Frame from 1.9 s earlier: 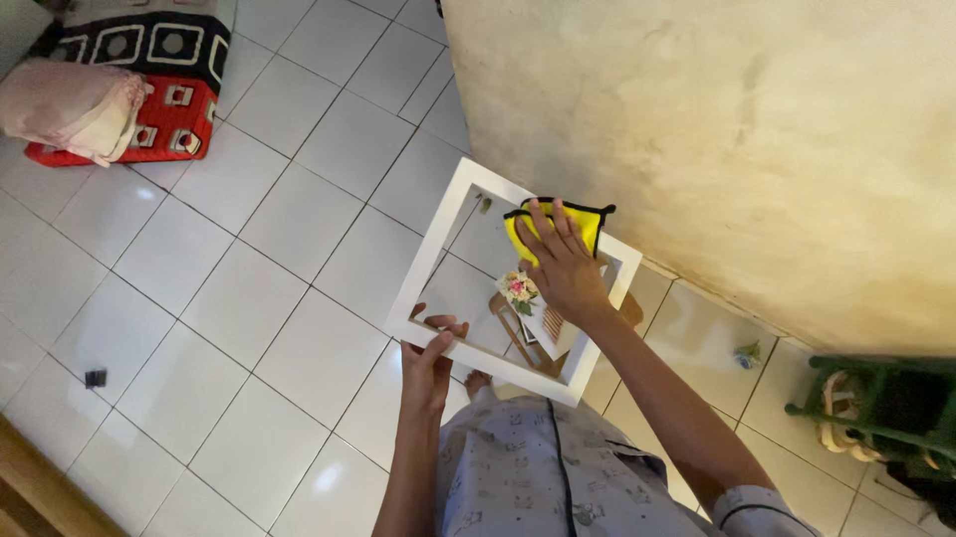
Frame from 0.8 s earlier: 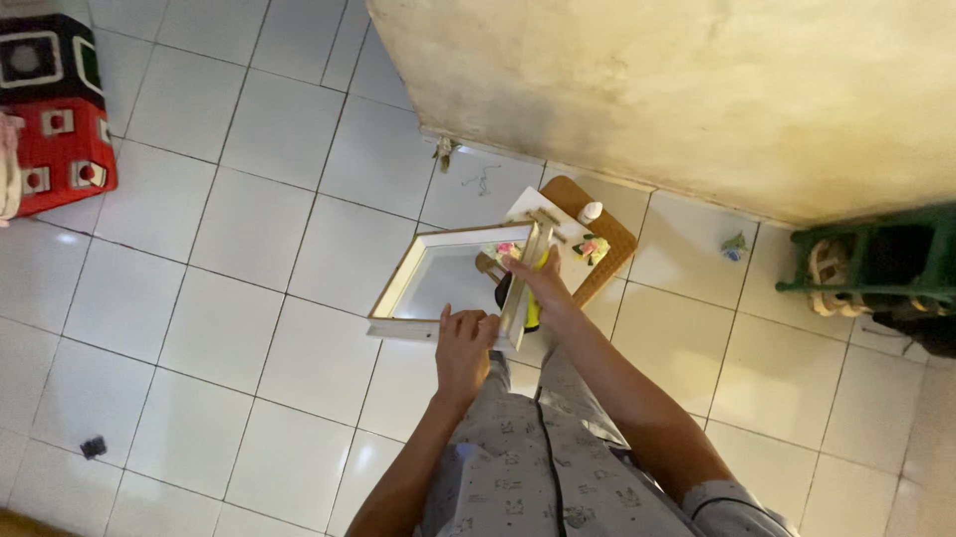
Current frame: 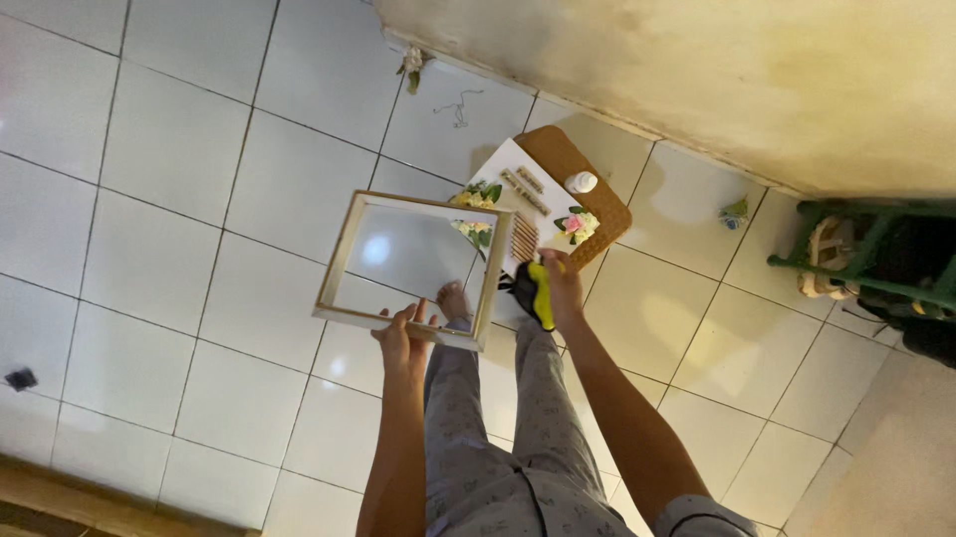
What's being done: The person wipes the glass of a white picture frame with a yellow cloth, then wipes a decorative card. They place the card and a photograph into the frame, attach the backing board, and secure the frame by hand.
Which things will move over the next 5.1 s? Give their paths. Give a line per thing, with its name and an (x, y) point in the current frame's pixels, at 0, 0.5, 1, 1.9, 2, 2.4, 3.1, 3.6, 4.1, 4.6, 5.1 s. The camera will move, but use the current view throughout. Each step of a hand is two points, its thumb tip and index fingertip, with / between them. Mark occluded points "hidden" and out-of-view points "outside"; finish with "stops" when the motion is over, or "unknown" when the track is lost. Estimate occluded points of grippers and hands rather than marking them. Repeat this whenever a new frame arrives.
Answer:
white picture frame with glass: (415, 268) (380, 284) (364, 292) (445, 243) (465, 234) (494, 213) (522, 210) (548, 228) stops
yellow cloth with black trim: (533, 294) (562, 284) (576, 298) (634, 362) (637, 353) (637, 347) (632, 346) (654, 353) (718, 388) (746, 449) (722, 470)
decorative flower card with brown backing: (523, 213) (515, 212) (531, 219) (590, 273) (587, 264) (582, 262) (571, 269) (558, 297) (546, 315) (541, 337) (542, 334)
left hand: (412, 313)/(383, 311) (388, 331)/(353, 336) (372, 338)/(337, 343) (441, 294)/(411, 272) (458, 283)/(429, 264) (484, 266)/(458, 247) (472, 262)/(469, 252) (491, 283)/(495, 284) (472, 335)/(481, 323) (461, 375)/(471, 360) (459, 378)/(467, 362)
right hand: (546, 253)/(539, 249) (556, 253)/(574, 252) (574, 264)/(580, 262) (640, 325)/(643, 323) (640, 326)/(642, 322) (638, 320)/(641, 315) (627, 315)/(632, 316) (636, 325)/(636, 318) (723, 361)/(727, 348) (744, 440)/(753, 424) (731, 476)/(731, 460)

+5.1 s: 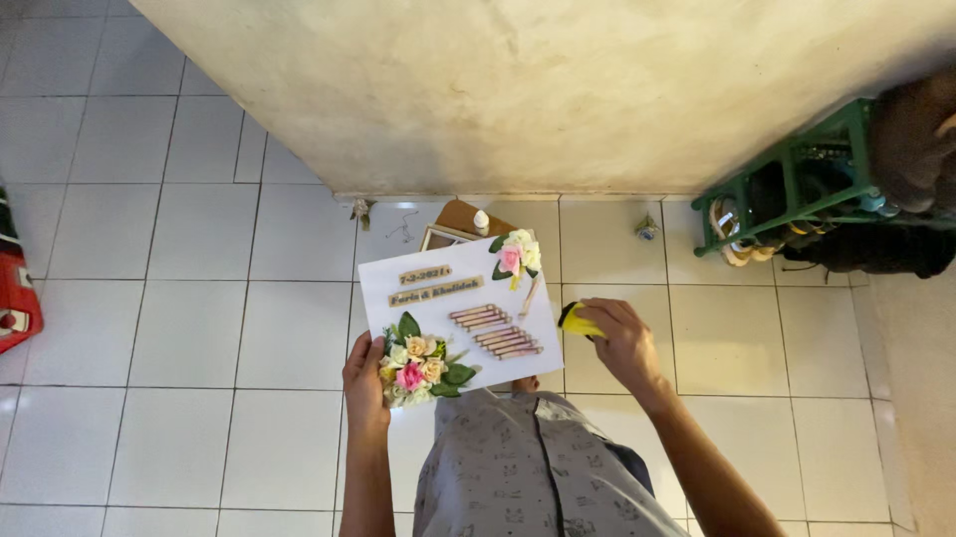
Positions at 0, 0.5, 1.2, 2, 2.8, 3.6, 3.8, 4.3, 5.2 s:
yellow cloth with black trim: (581, 322) (547, 312) (578, 300) (599, 334) (602, 335) (606, 330) (606, 325) (605, 325) (564, 328)
decorative flower card with brown backing: (462, 316) (466, 312) (495, 334) (489, 324) (489, 326) (489, 327) (487, 325) (491, 322) (498, 320)
small pink rolled stick: (530, 294) (474, 252) hidden hidden (512, 337) (514, 338) (515, 333) (513, 330) (525, 332)
left hand: (379, 343)/(385, 331) (390, 339)/(395, 327) (417, 349)/(424, 337) (412, 343)/(420, 334) (412, 344)/(421, 335) (413, 346)/(421, 335) (412, 345)/(420, 333) (416, 342)/(424, 331) (420, 339)/(428, 330)
right hand: (594, 327)/(577, 307) (562, 320)/(544, 300) (505, 286)/(514, 279) (531, 342)/(527, 335) (534, 342)/(525, 339) (541, 348)/(531, 337) (539, 337)/(529, 334) (541, 336)/(529, 329) (548, 329)/(543, 322)

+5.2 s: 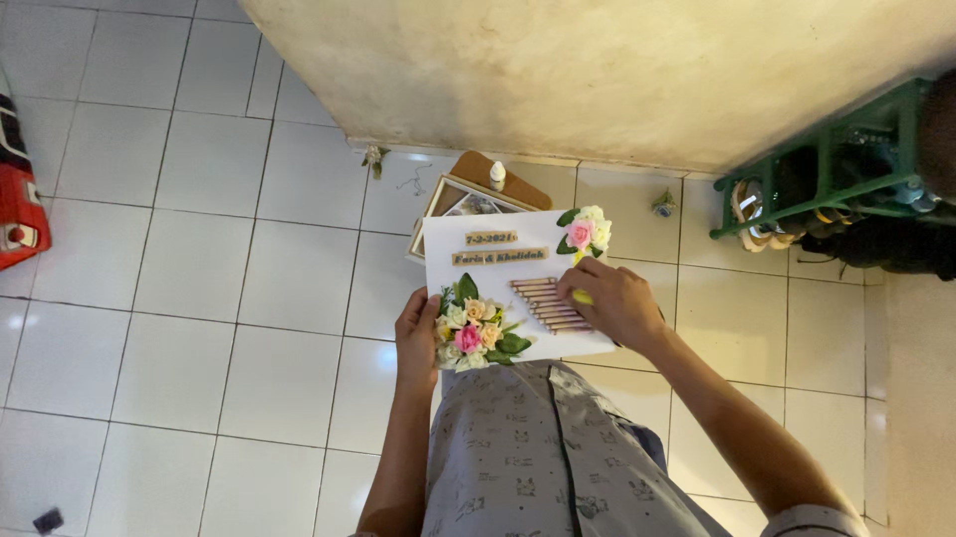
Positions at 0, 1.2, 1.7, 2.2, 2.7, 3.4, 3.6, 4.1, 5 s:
yellow cloth with black trim: (586, 298) (572, 281) (589, 249) (528, 253) (519, 236) (539, 224) (523, 231) (557, 235) (568, 243)
decorative flower card with brown backing: (517, 286) (529, 295) (538, 307) (542, 319) (552, 335) (550, 330) (551, 330) (546, 325) (541, 328)
small pink rolled stick: (545, 300) hidden (579, 328) (583, 342) (593, 357) (585, 363) stops
left hand: (436, 297)/(445, 289) (448, 303)/(458, 296) (456, 306)/(466, 298) (464, 311)/(473, 302) (473, 313)/(484, 306) (469, 315)/(481, 312) (470, 313)/(481, 310) (465, 314)/(476, 305) (453, 316)/(465, 307)
right hand: (569, 299)/(565, 291) (561, 265)/(560, 252) (590, 215)/(592, 199) (539, 253)/(516, 233) (517, 264)/(493, 257) (532, 241)/(506, 241) (525, 262)/(501, 261) (543, 275)/(537, 265) (597, 262)/(562, 267)

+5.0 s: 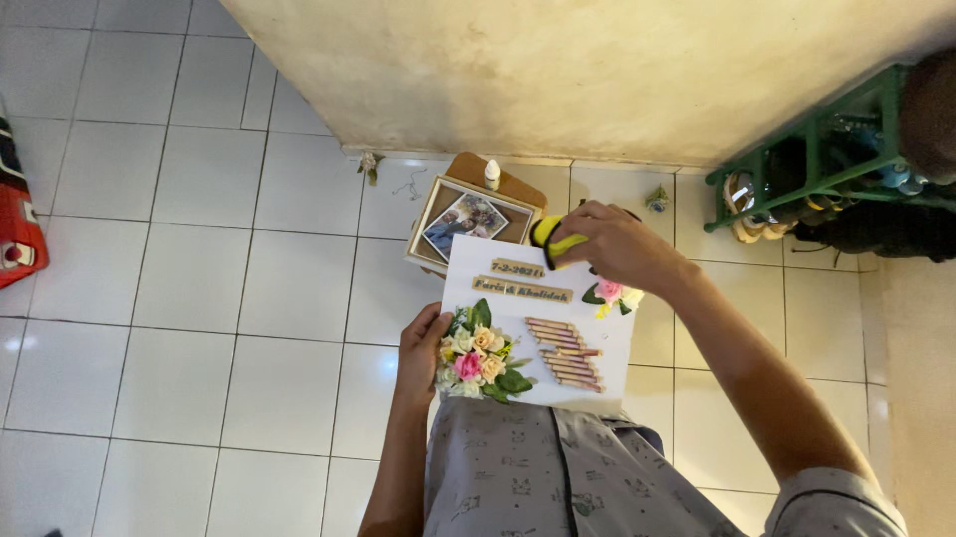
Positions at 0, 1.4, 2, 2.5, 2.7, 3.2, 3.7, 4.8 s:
yellow cloth with black trim: (559, 237) (557, 319) (525, 335) (552, 326) (535, 329) (499, 300) (541, 333) (575, 294)
decorative flower card with brown backing: (536, 324) (488, 252) (494, 249) (493, 248) (490, 246) (495, 251) (477, 258) (499, 286)
small pink rolled stick: (580, 352) (534, 251) (544, 243) (542, 249) (539, 244) (550, 252) (526, 255) (539, 299)
left hand: (449, 315)/(460, 306) (409, 290)/(415, 281) (418, 291)/(423, 282) (417, 290)/(424, 283) (415, 292)/(420, 283) (416, 295)/(422, 287) (403, 298)/(408, 290) (417, 304)/(425, 295)
right hand: (588, 255)/(553, 261) (566, 330)/(544, 312) (548, 317)/(532, 304) (559, 315)/(541, 297) (544, 331)/(530, 308) (510, 329)/(495, 287) (558, 326)/(539, 305) (558, 290)/(566, 288)

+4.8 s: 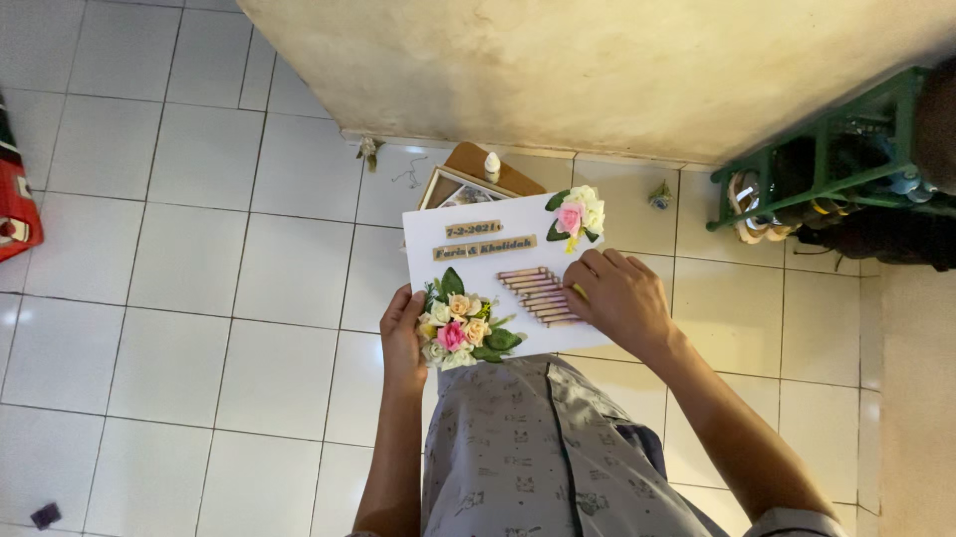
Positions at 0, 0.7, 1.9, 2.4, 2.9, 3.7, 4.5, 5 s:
yellow cloth with black trim: (583, 291) (595, 290) (535, 196) (542, 181) (531, 168) stops
decorative flower card with brown backing: (503, 277) (510, 281) (413, 245) (440, 236) (439, 238) (491, 221) (472, 215) (461, 249)
left hand: (419, 294)/(428, 285) (426, 296)/(433, 287) (352, 276)/(357, 267) (376, 252)/(379, 248) (376, 242)/(383, 237) (541, 256)/(521, 234) (474, 271)/(463, 250) (410, 256)/(412, 258)
right hand: (565, 286)/(573, 284) (566, 292)/(576, 288) (558, 182)/(565, 171) (540, 201)/(549, 181) (538, 190)/(543, 183) (532, 267)/(533, 252) (461, 285)/(470, 263) (519, 264)/(525, 249)

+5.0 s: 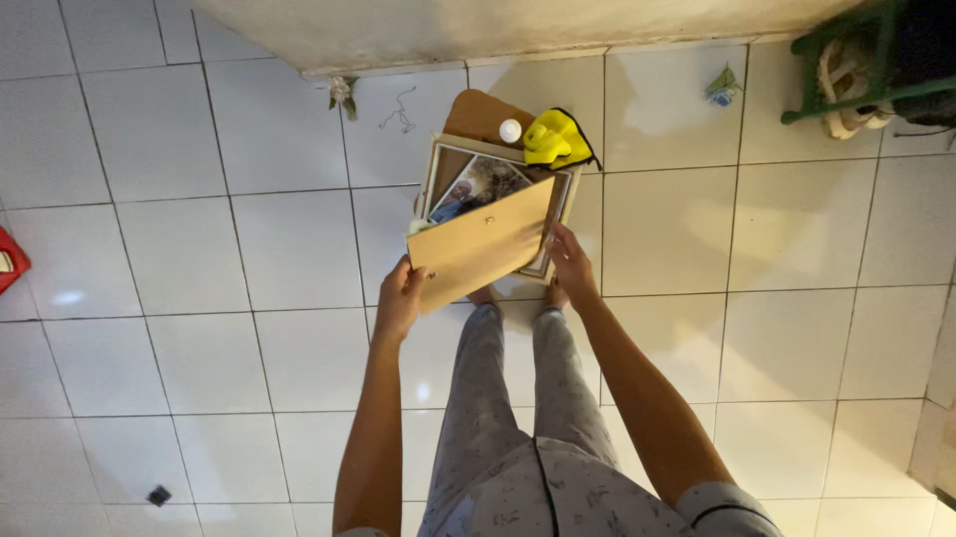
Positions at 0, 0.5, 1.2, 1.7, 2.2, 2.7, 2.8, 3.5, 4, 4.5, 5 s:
decorative flower card with brown backing: (481, 243) (490, 222) (496, 214) (500, 214) (496, 211) (498, 207) (499, 206) (493, 206) (493, 204) (497, 202) (500, 197)
left hand: (425, 270)/(427, 267) (429, 212)/(426, 211) (435, 198)/(426, 193) (438, 196)/(430, 189) (435, 192)/(426, 186) (430, 191)/(427, 181) (425, 203)/(421, 195) (419, 223)/(417, 218) (418, 217)/(417, 214) (425, 212)/(418, 213) (428, 246)/(409, 219)

